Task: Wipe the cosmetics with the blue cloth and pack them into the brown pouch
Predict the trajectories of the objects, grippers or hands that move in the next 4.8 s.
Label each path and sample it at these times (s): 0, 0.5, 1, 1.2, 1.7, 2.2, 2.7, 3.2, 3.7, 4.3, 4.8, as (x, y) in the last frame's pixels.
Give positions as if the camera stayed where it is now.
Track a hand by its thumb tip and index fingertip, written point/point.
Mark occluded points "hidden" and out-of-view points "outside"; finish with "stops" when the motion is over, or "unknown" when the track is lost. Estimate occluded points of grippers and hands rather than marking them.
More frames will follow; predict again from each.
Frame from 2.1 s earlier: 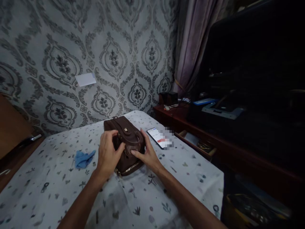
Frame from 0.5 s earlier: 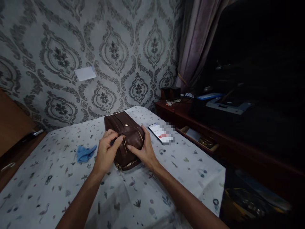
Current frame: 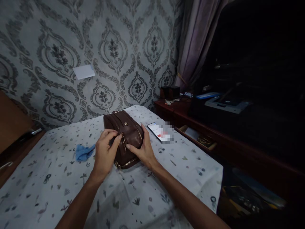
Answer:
left hand: (120, 134)/(121, 138) (120, 135)/(122, 141) (122, 139)/(122, 146) (123, 140)/(123, 146) (122, 136)/(123, 140) (124, 142)/(125, 146) (124, 146)/(126, 150) (123, 144)/(124, 151) (136, 158)/(143, 149) (137, 151)/(141, 141) (138, 147)/(143, 137)
right hand: (127, 144)/(141, 124) (127, 144)/(141, 124) (127, 144)/(140, 124) (128, 144)/(141, 124) (126, 144)/(141, 124) (131, 140)/(140, 124) (131, 141)/(140, 124) (135, 137)/(140, 124) (137, 125)/(134, 123) (138, 125)/(138, 123) (139, 126)/(139, 127)

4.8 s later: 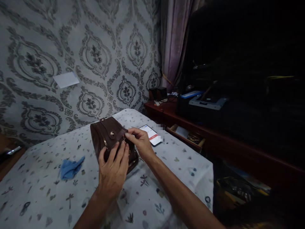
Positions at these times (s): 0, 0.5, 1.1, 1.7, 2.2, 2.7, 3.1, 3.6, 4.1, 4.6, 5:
left hand: (125, 157)/(130, 145) (125, 161)/(130, 150) (125, 165)/(129, 153) (124, 170)/(131, 155) (125, 171)/(131, 155) (126, 149)/(122, 137) (127, 141)/(126, 139) (126, 139)/(125, 140) (127, 141)/(127, 145) (119, 146)/(118, 132) (111, 156)/(109, 152)
right hand: (125, 134)/(125, 134) (125, 135)/(128, 137) (126, 137)/(128, 141) (129, 141)/(129, 144) (130, 144)/(129, 144) (130, 141)/(130, 142) (127, 149)/(129, 131) (125, 152)/(127, 134) (125, 152)/(127, 134) (125, 152)/(126, 133) (114, 158)/(128, 128)

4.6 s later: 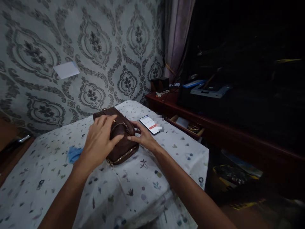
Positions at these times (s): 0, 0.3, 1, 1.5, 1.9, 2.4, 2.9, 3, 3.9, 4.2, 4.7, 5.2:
brown leather pouch: (116, 135) (113, 135) (112, 135) (111, 136) (110, 136) (109, 136) (110, 136) stops
left hand: (121, 133)/(119, 120) (113, 141)/(111, 138) (111, 136)/(112, 137) (109, 146)/(113, 142) (110, 154)/(115, 145) (111, 155)/(115, 145) (111, 157)/(117, 149) (111, 158)/(118, 151) (121, 161)/(116, 147) (117, 153)/(116, 147) (119, 154)/(117, 145) (122, 159)/(116, 147)
right hand: (126, 138)/(127, 122) (116, 144)/(128, 117) (113, 143)/(130, 118) (116, 144)/(115, 135) (113, 140)/(110, 139) (113, 138)/(116, 140) stops

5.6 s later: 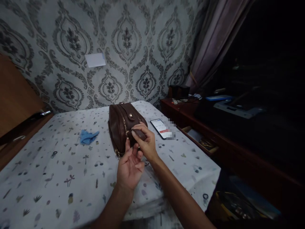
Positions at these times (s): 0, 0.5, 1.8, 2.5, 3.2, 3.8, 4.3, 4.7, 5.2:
left hand: (132, 149)/(129, 138) (131, 137)/(130, 139) (130, 148)/(129, 142) (124, 147)/(125, 141) (142, 133)/(145, 126) (143, 125)/(140, 126) (145, 125)/(142, 129) stops
right hand: (132, 131)/(132, 133) (131, 132)/(131, 134) (130, 135)/(132, 138) (130, 141)/(130, 143) (148, 129)/(148, 130) (146, 134)/(149, 131) (146, 141)/(144, 134) (147, 140)/(148, 139) (145, 142)/(150, 146)

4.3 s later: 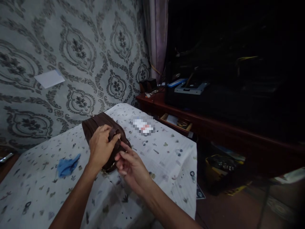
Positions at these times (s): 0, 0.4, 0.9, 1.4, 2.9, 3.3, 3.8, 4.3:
left hand: (118, 132)/(116, 137) (118, 133)/(116, 137) (118, 134)/(117, 139) (121, 139)/(121, 143) (115, 160)/(120, 149) (114, 159)/(118, 147) stops
right hand: (120, 150)/(120, 142) (124, 147)/(125, 146) (122, 150)/(128, 152) (121, 149)/(125, 153) (122, 143)/(125, 150) (122, 143)/(126, 150) (123, 145)/(127, 152) (124, 147)/(128, 154)

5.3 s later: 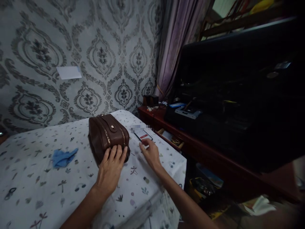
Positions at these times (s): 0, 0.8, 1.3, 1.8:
black smartphone: (143, 137) (140, 132) (137, 130) (52, 166)
left hand: (117, 160)/(126, 148) (112, 185)/(116, 185) (101, 173)/(107, 162) (14, 159)/(47, 150)
right hand: (138, 144)/(139, 142) (141, 136)/(147, 131) (143, 141)/(142, 134) (51, 186)/(74, 157)

